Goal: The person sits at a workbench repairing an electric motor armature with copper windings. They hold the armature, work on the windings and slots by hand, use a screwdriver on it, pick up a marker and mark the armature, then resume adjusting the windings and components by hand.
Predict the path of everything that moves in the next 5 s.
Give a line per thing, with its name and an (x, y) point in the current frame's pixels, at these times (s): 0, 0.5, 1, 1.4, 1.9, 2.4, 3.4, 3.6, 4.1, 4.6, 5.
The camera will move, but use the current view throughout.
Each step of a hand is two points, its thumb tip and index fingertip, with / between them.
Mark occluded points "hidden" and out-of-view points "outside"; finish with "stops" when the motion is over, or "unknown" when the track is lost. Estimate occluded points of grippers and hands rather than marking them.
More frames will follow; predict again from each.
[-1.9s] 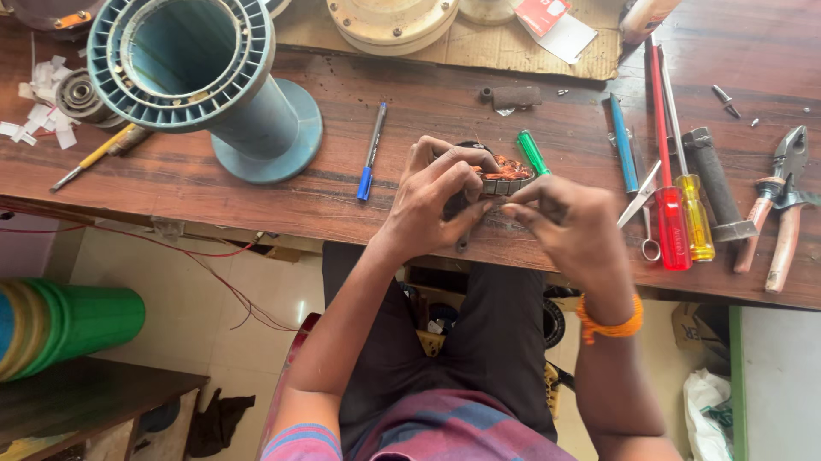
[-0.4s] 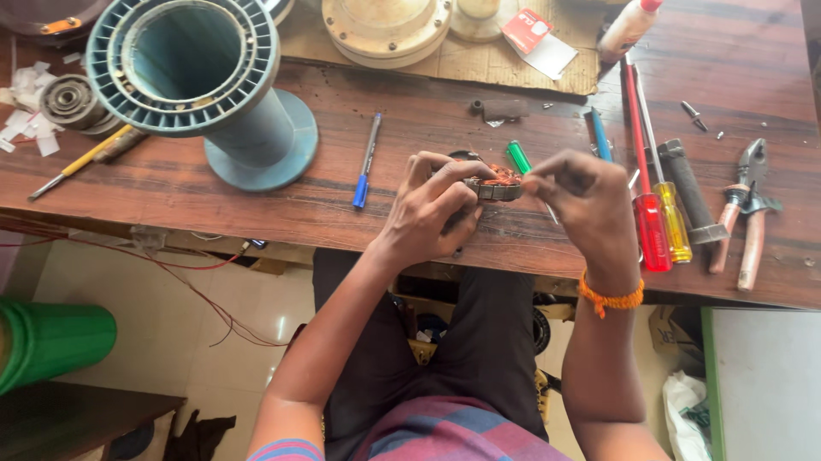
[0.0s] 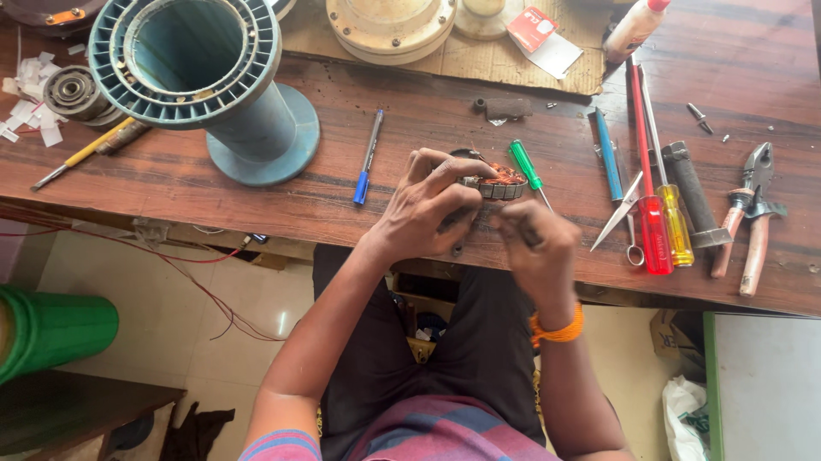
left hand: (473, 213)/(477, 200) (474, 210)/(458, 204) (482, 211)/(474, 198) (484, 213)/(482, 184) (462, 211)/(484, 201) (466, 207)/(449, 204) (472, 216)/(463, 204) (476, 217)/(465, 209) (478, 209)/(469, 192) (473, 217)/(480, 204) (470, 205)/(452, 204)
right hand: (496, 216)/(501, 215) (495, 220)/(502, 217) (493, 148)/(496, 143) (516, 204)/(522, 200) (468, 234)/(474, 235) (500, 222)/(505, 219) (487, 161)/(488, 153) (483, 136)/(488, 130) (519, 207)/(523, 200) (473, 226)/(482, 229) (495, 225)/(502, 221)

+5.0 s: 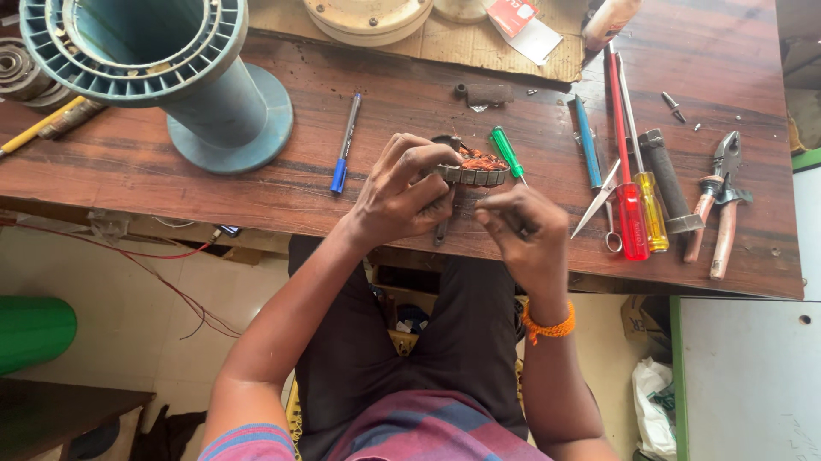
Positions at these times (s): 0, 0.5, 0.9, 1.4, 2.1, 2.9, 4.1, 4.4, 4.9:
left hand: (452, 193)/(434, 191) (456, 202)/(447, 191) (452, 198)/(450, 180) (440, 197)/(453, 185) (452, 193)/(433, 192) (468, 197)/(468, 164) (458, 202)/(439, 193) (469, 195)/(464, 170) (457, 199)/(469, 174)
right hand: (478, 212)/(485, 209) (473, 136)/(473, 131) (504, 185)/(509, 178) (466, 204)/(466, 202) (480, 166)/(491, 162) (499, 190)/(501, 185) (467, 131)/(468, 128) (494, 151)/(497, 146) (477, 201)/(480, 201)

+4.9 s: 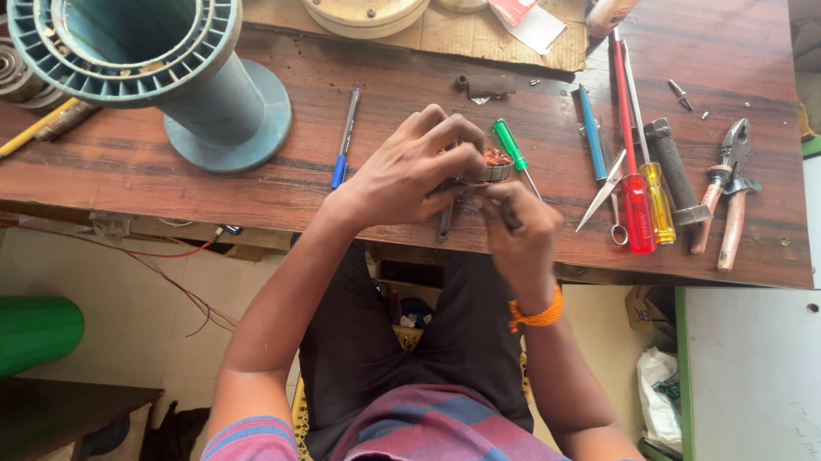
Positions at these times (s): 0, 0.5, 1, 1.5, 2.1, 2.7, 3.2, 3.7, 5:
left hand: (460, 194)/(472, 169) (457, 194)/(438, 188) (460, 192)/(444, 184) (474, 193)/(476, 157) (459, 195)/(465, 196) (458, 188)/(449, 179) (464, 191)/(469, 168) (458, 195)/(460, 176) (491, 191)/(494, 147)
right hand: (480, 196)/(484, 196) (493, 211)/(495, 211) (477, 124)/(482, 118) (505, 184)/(512, 180) (463, 225)/(466, 224) (469, 135)/(479, 134) (512, 164)/(520, 157) (499, 193)/(505, 187) (491, 211)/(487, 196)

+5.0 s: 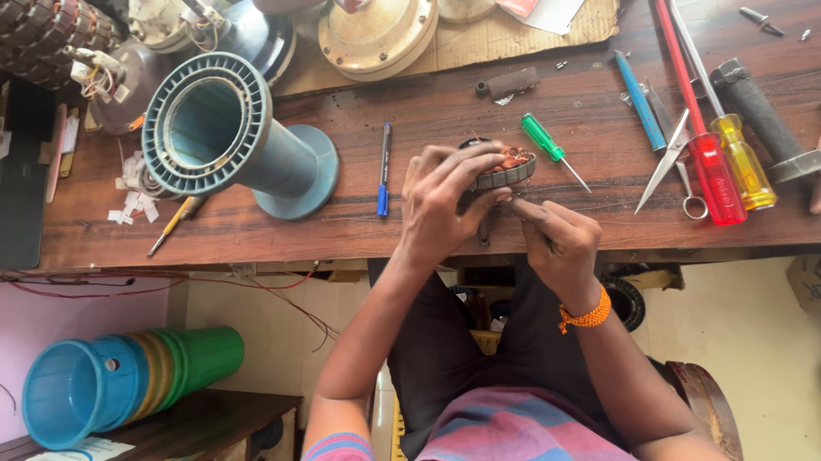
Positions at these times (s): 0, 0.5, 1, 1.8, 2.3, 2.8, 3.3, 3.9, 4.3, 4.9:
motor armature with copper windings: (491, 168) (476, 168) (476, 168) (476, 168) (476, 168) (476, 168) (476, 168) (469, 169) (487, 169) (483, 167)
left hand: (511, 194)/(502, 153) (465, 310)/(461, 308) (489, 314)/(484, 308) (464, 291)/(465, 284) (470, 317)/(477, 308) (482, 231)/(501, 210) (494, 207)/(486, 205) (504, 201)/(487, 189) (500, 196)/(507, 132) (486, 205)/(490, 203)
right hand: (525, 210)/(514, 198) (510, 224)/(507, 208) (537, 194)/(532, 198) (543, 199)/(540, 205) (513, 197)/(527, 188) (506, 220)/(497, 208) (506, 205)/(513, 196) (504, 130)/(510, 123) (520, 196)/(523, 187) (502, 222)/(507, 218)

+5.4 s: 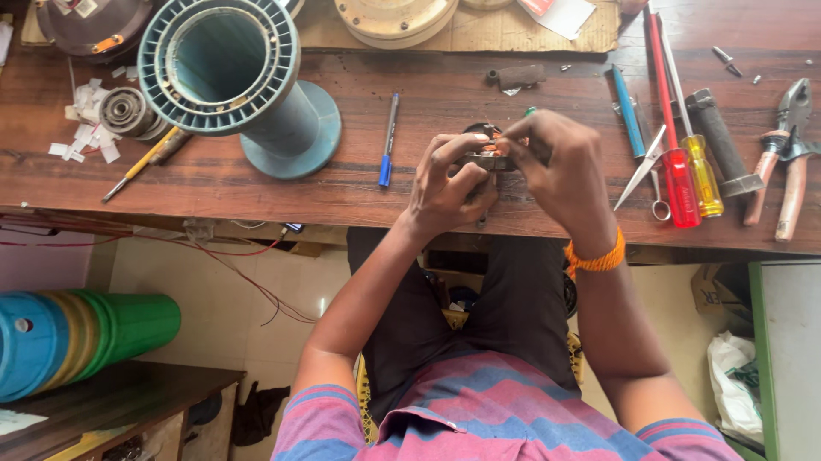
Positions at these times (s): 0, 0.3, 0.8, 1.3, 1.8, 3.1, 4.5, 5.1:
motor armature with copper windings: (486, 152) (500, 150) (504, 155) (500, 149) (492, 153) (503, 155) (499, 152) (488, 154)
left hand: (492, 177)/(477, 175) (498, 181)/(489, 170) (501, 181)/(499, 151) (487, 185)/(486, 182) (493, 176)/(483, 176) (500, 179)/(507, 145) (489, 178)/(480, 181) (489, 176)/(483, 179)
right hand: (503, 139)/(512, 136) (512, 122)/(512, 120) (513, 186)/(522, 180) (514, 207)/(518, 203) (498, 123)/(499, 118) (525, 191)/(523, 181) (531, 193)/(532, 187) (496, 126)/(496, 120)

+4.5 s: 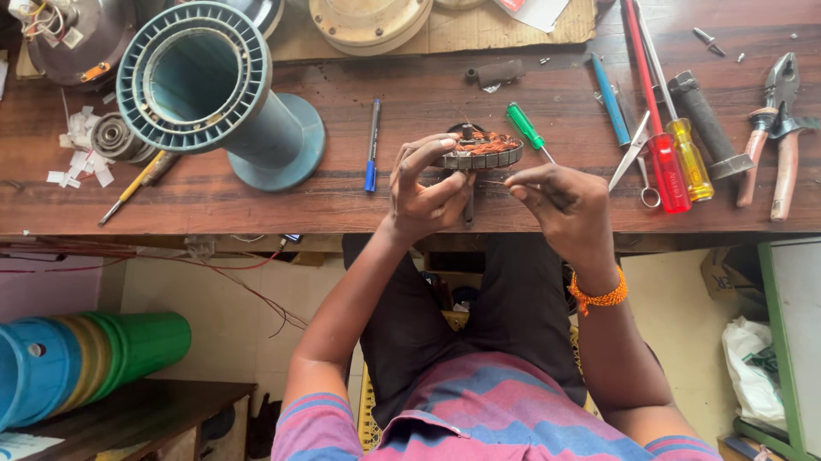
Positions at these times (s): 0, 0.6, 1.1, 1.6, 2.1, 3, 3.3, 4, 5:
left hand: (471, 176)/(462, 180) (471, 174)/(465, 177) (474, 172)/(466, 176) (480, 177)/(476, 149) (472, 189)/(489, 181) (472, 177)/(461, 177) (492, 178)/(479, 159) (479, 177)/(476, 157) (471, 181)/(455, 179)
right hand: (513, 189)/(514, 182) (473, 124)/(473, 118) (476, 109)/(476, 105) (507, 174)/(513, 165) (483, 202)/(490, 203) (475, 123)/(475, 117) (510, 132)/(513, 125) (492, 184)/(497, 177) (479, 138)/(488, 132)

